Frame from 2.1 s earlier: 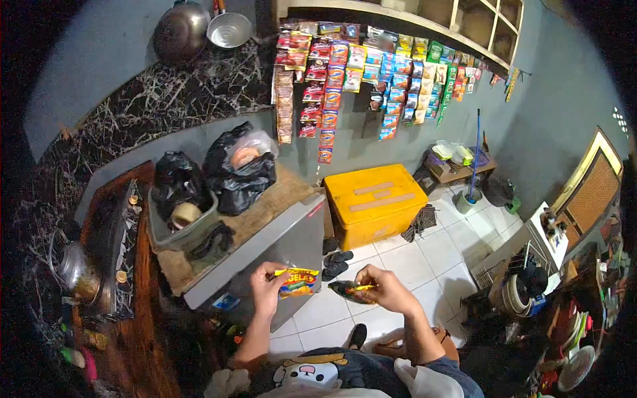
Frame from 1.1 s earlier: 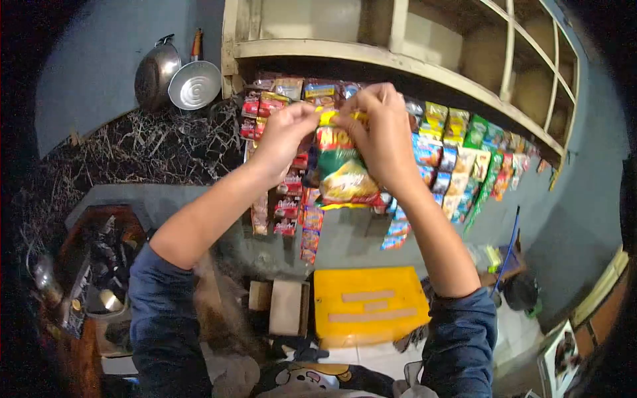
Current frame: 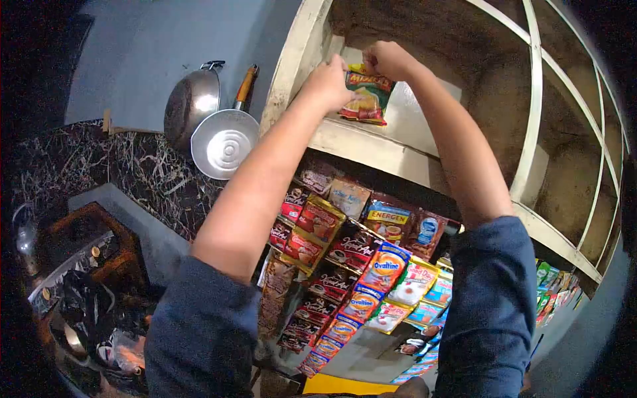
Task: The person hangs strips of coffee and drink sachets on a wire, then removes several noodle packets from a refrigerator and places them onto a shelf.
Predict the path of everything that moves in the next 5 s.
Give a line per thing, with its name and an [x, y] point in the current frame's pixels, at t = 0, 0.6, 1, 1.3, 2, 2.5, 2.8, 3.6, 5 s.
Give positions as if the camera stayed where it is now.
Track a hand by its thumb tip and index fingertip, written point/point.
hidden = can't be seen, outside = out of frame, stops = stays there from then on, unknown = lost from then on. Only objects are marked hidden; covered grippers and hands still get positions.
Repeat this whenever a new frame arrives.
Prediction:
green Migelas noodle packet: [366, 96] [346, 100] [348, 101] [343, 98] [343, 98] hidden hidden hidden hidden
left hand: [353, 97]/[339, 67] [335, 116]/[332, 109] [347, 107]/[340, 96] [306, 156]/[294, 137] outside unknown
right hand: [373, 70]/[372, 67] [350, 89]/[342, 82] [351, 85]/[351, 82] [371, 172]/[370, 156] outside outside unknown

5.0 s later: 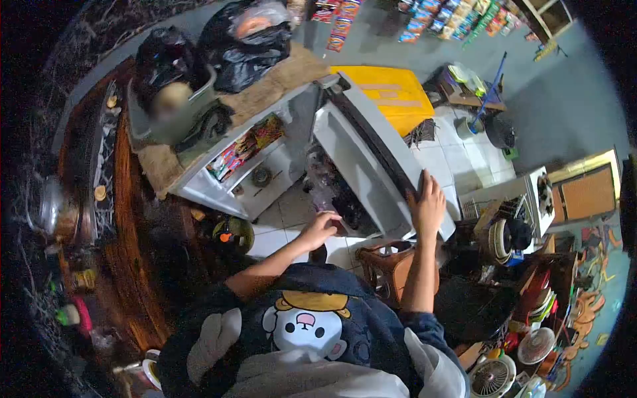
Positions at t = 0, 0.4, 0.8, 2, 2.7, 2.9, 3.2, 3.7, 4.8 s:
blue Migelas noodle packet: hidden hidden hidden [341, 151] [348, 124] [342, 124] [251, 148] [194, 178] [452, 128]
blue Migelas noodle packet: hidden hidden hidden [432, 121] [415, 191] [392, 203] [317, 240] [289, 211] [467, 141]
gray refrigerator door: [376, 164] [397, 144] [390, 143] [396, 130] [385, 143] [380, 147] [347, 158] [300, 157] [325, 17]
left hand: [335, 229]/[340, 218] [335, 190]/[334, 185] [340, 164]/[339, 153] [327, 140]/[337, 142] [327, 117]/[335, 114] [317, 119]/[326, 115] [221, 147]/[230, 137] [167, 169]/[184, 157] [454, 102]/[459, 106]
right hand: [415, 191]/[428, 171] [431, 165]/[451, 151] [380, 174]/[383, 173] [444, 107]/[443, 108] [433, 165]/[421, 161] [415, 177]/[402, 177] [339, 210]/[332, 214] [311, 184]/[304, 185] [471, 115]/[473, 109]

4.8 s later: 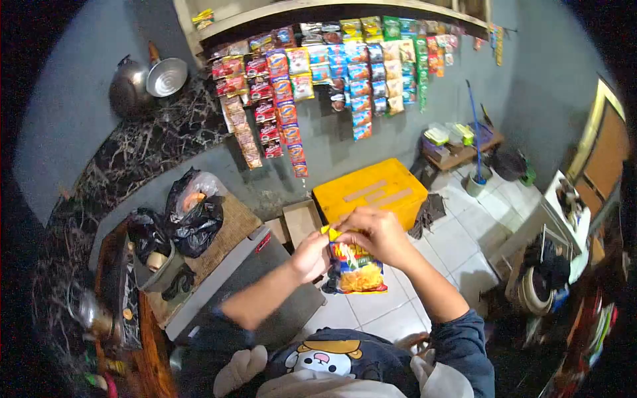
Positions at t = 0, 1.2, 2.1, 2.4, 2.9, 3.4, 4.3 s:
blue Migelas noodle packet: [359, 265] outside [203, 19] [207, 18] [207, 18] [207, 18] hidden
left hand: [329, 228]/[347, 224] outside [199, 23]/[197, 24] [209, 23]/[208, 17] [281, 146]/[273, 144] [289, 192]/[281, 193] [204, 336]/[194, 335]
right hand: [342, 239]/[344, 230] [218, 6]/outside [200, 20]/[202, 17] [211, 6]/[209, 3] [293, 147]/[285, 141] [311, 205]/[302, 207] [221, 325]/[209, 323]

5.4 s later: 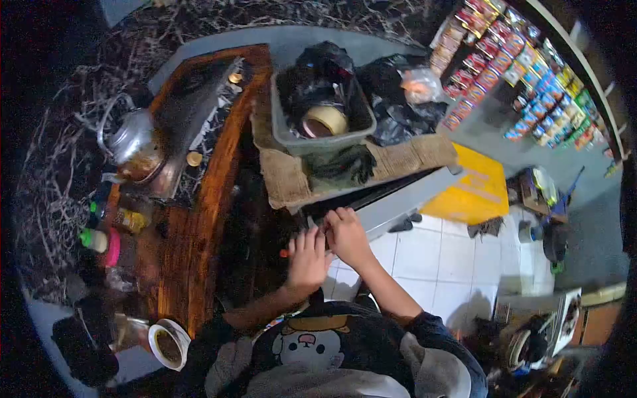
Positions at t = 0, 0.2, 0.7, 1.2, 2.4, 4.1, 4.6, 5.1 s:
gray refrigerator door: [388, 211] [402, 226] [449, 246] [465, 247] [457, 247] stops
black Hype Abis noodle packet: hidden hidden hidden hidden hidden hidden [334, 188] [344, 198]
yellow Indomie noodle packet: hidden hidden hidden hidden hidden hidden [371, 184] [381, 220]
left hand: [327, 253]/[321, 227] [367, 295]/[363, 265] [430, 318]/[448, 298] [378, 289]/[384, 274] [310, 184]/[309, 183] [321, 201]/[324, 191] [326, 195]/[331, 187] [335, 198]/[334, 196]
right hand: [331, 227]/[334, 222] [371, 263]/[374, 255] [464, 311]/[481, 297] [499, 294]/[518, 289] [353, 180]/[352, 181] [375, 169]/[373, 172] [386, 177]/[382, 171] [393, 219]/[389, 216]

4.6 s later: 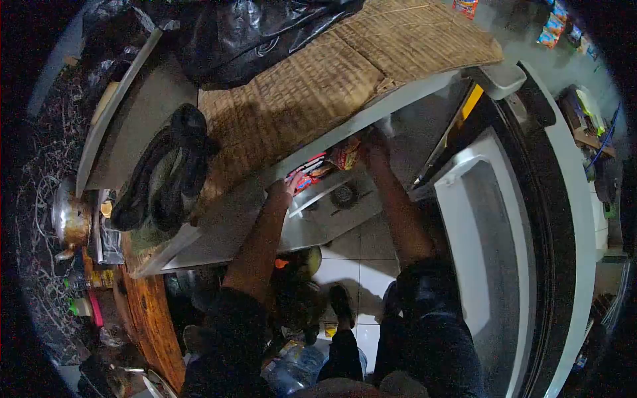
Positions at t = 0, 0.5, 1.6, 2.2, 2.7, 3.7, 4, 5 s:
gray refrigerator door: [513, 239] [513, 239] [514, 278] [476, 316] [313, 280] stops
black Hype Abis noodle packet: [307, 171] [310, 187] [378, 350] outside [173, 378] hidden hidden hidden
yellow Indomie noodle packet: [346, 154] [361, 226] [564, 367] outside outside hidden hidden hidden
left hand: [297, 184]/[300, 171] [294, 192]/[295, 189] [355, 323]/[405, 327] [217, 391]/outside [131, 344]/[180, 373] unknown
right hand: [368, 136]/[360, 127] [384, 220]/[377, 214] unknown

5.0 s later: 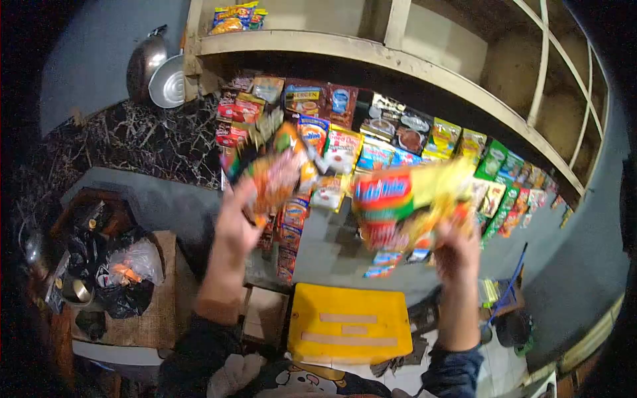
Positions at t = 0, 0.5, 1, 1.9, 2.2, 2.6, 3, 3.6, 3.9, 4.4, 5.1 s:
black Hype Abis noodle packet: [271, 169] outside [297, 25] [293, 29] [297, 27] [300, 30] [303, 30] hidden hidden hidden hidden
yellow Indomie noodle packet: [410, 206] outside [342, 25] [340, 30] [344, 29] [342, 34] [337, 36] hidden hidden hidden hidden
left hand: [249, 180]/[255, 162] outside [285, 21]/[286, 8] [292, 27]/[297, 17] [296, 32]/[299, 25] [298, 34]/[301, 28] [300, 40]/[301, 36] [282, 174]/[279, 163] [278, 276]/[273, 267] [256, 342]/[249, 336] outside
right hand: [444, 235]/[446, 200] outside [346, 17]/[351, 20] [354, 19]/[357, 19] [356, 25]/[357, 27] [362, 35]/[366, 39] [359, 47]/[358, 49] [308, 148]/[307, 127] [312, 300]/[308, 287] [274, 346]/[265, 341] outside

